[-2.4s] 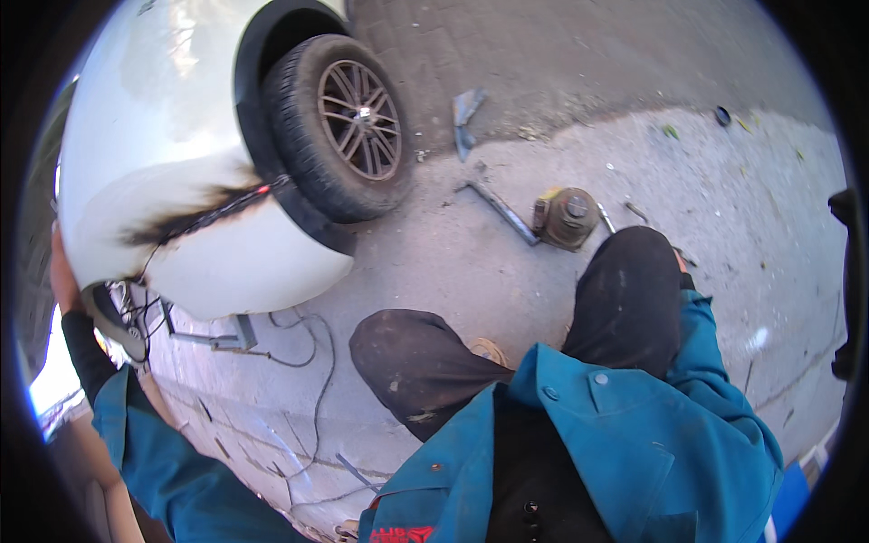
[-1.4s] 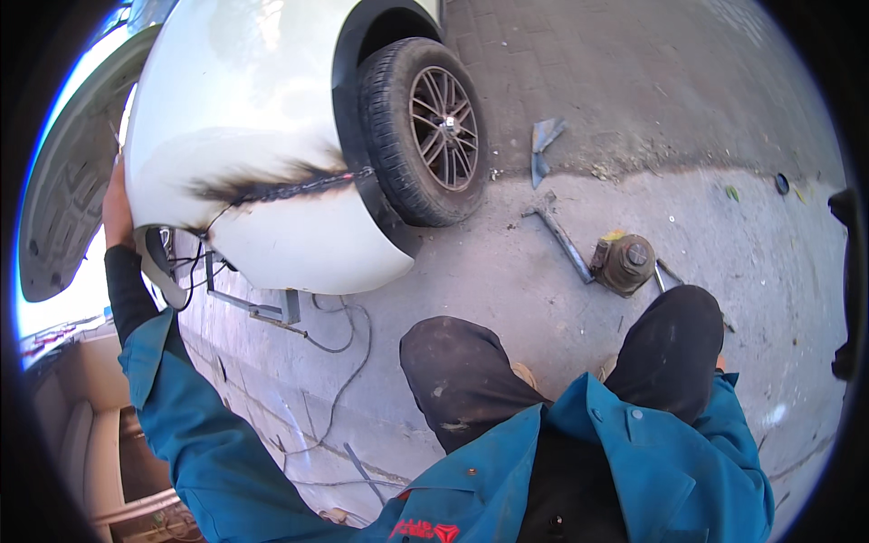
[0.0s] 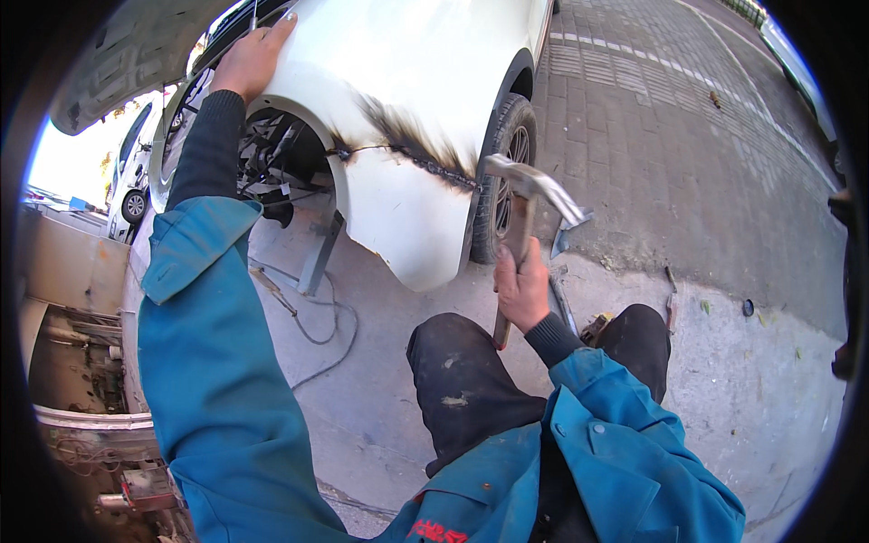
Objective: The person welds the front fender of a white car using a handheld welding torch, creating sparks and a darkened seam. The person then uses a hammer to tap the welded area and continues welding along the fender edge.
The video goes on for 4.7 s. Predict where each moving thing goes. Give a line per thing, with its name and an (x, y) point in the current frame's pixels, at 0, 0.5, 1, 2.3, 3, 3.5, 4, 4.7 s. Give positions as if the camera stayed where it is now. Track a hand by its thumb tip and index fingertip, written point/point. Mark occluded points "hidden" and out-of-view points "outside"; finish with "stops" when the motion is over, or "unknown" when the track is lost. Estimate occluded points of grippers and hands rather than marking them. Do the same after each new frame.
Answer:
wooden-handled claw hammer: (520, 228) (526, 238) (518, 232) (668, 211) (668, 436) hidden hidden (641, 451)
red-handled welding torch with cable: (672, 308) (672, 308) (672, 308) (672, 308) (672, 308) (672, 308) (697, 312) (778, 270)
left hand: (287, 22)/(275, 33) (283, 33)/(286, 27) (285, 22)/(278, 37) (294, 22)/(284, 36) (263, 33)/(266, 32) (260, 25)/(253, 30) (249, 48)/(250, 37) (290, 73)/(269, 66)
right hand: (504, 250)/(509, 251) (502, 253)/(512, 255) (496, 248)/(508, 247) (663, 238)/(667, 242) (650, 432)/(665, 425) (650, 377)/(653, 381) (710, 368)/(694, 380) (771, 345)/(747, 359)

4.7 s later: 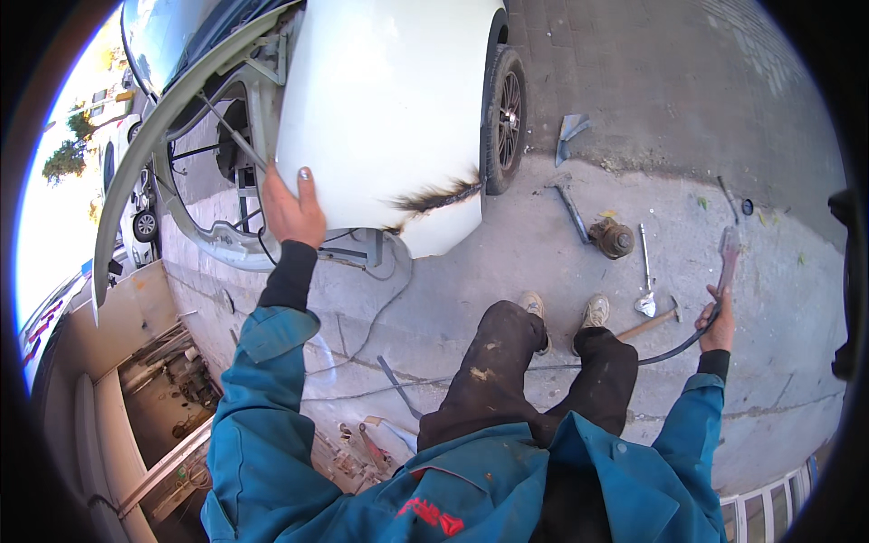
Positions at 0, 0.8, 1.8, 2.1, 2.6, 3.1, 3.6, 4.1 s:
red-handled welding torch with cable: (730, 247) (478, 357) (448, 285) (447, 282) (445, 263) stops
left hand: (307, 170)/(275, 160) (366, 235)/(335, 198) (434, 302)/(438, 250) (431, 295)/(437, 252) (431, 275)/(437, 234) stops
right hand: (728, 288)/(709, 290) (490, 397)/(509, 378) (438, 321)/(454, 310) (444, 301)/(455, 301) (428, 273)/(426, 289) (426, 272)/(424, 286) (427, 275)/(425, 291) (425, 279)/(424, 295)

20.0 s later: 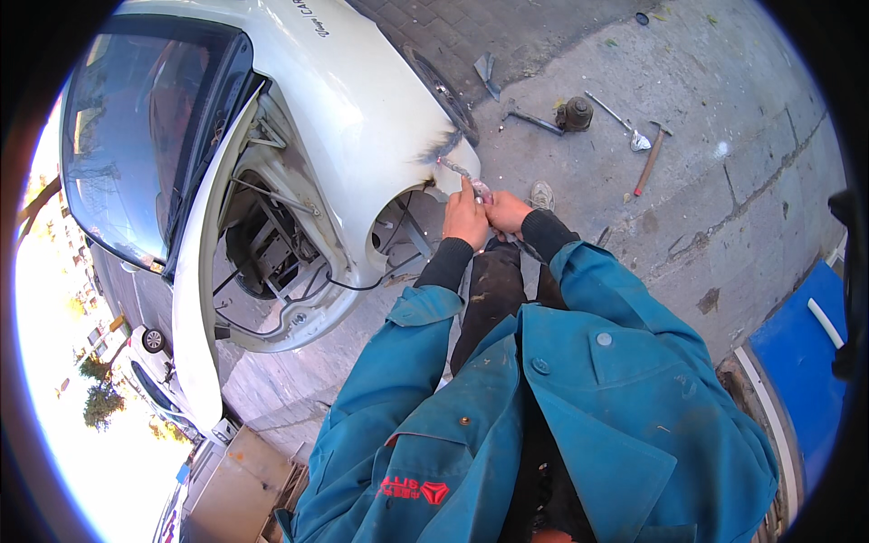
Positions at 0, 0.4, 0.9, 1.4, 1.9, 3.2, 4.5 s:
red-handled welding torch with cable: (482, 190) (482, 190) (483, 190) (483, 190) (485, 193) (483, 286) (443, 208)
left hand: (477, 202)/(460, 176) (477, 202)/(460, 177) (478, 202)/(462, 177) (478, 203)/(461, 177) (466, 217)/(450, 193) (355, 262)/(336, 241) (352, 273)/(326, 255)
right hand: (475, 206)/(479, 218) (476, 205)/(483, 219) (477, 205)/(481, 216) (478, 206)/(482, 218) (480, 210)/(488, 219) (478, 300)/(487, 287) (438, 222)/(452, 206)

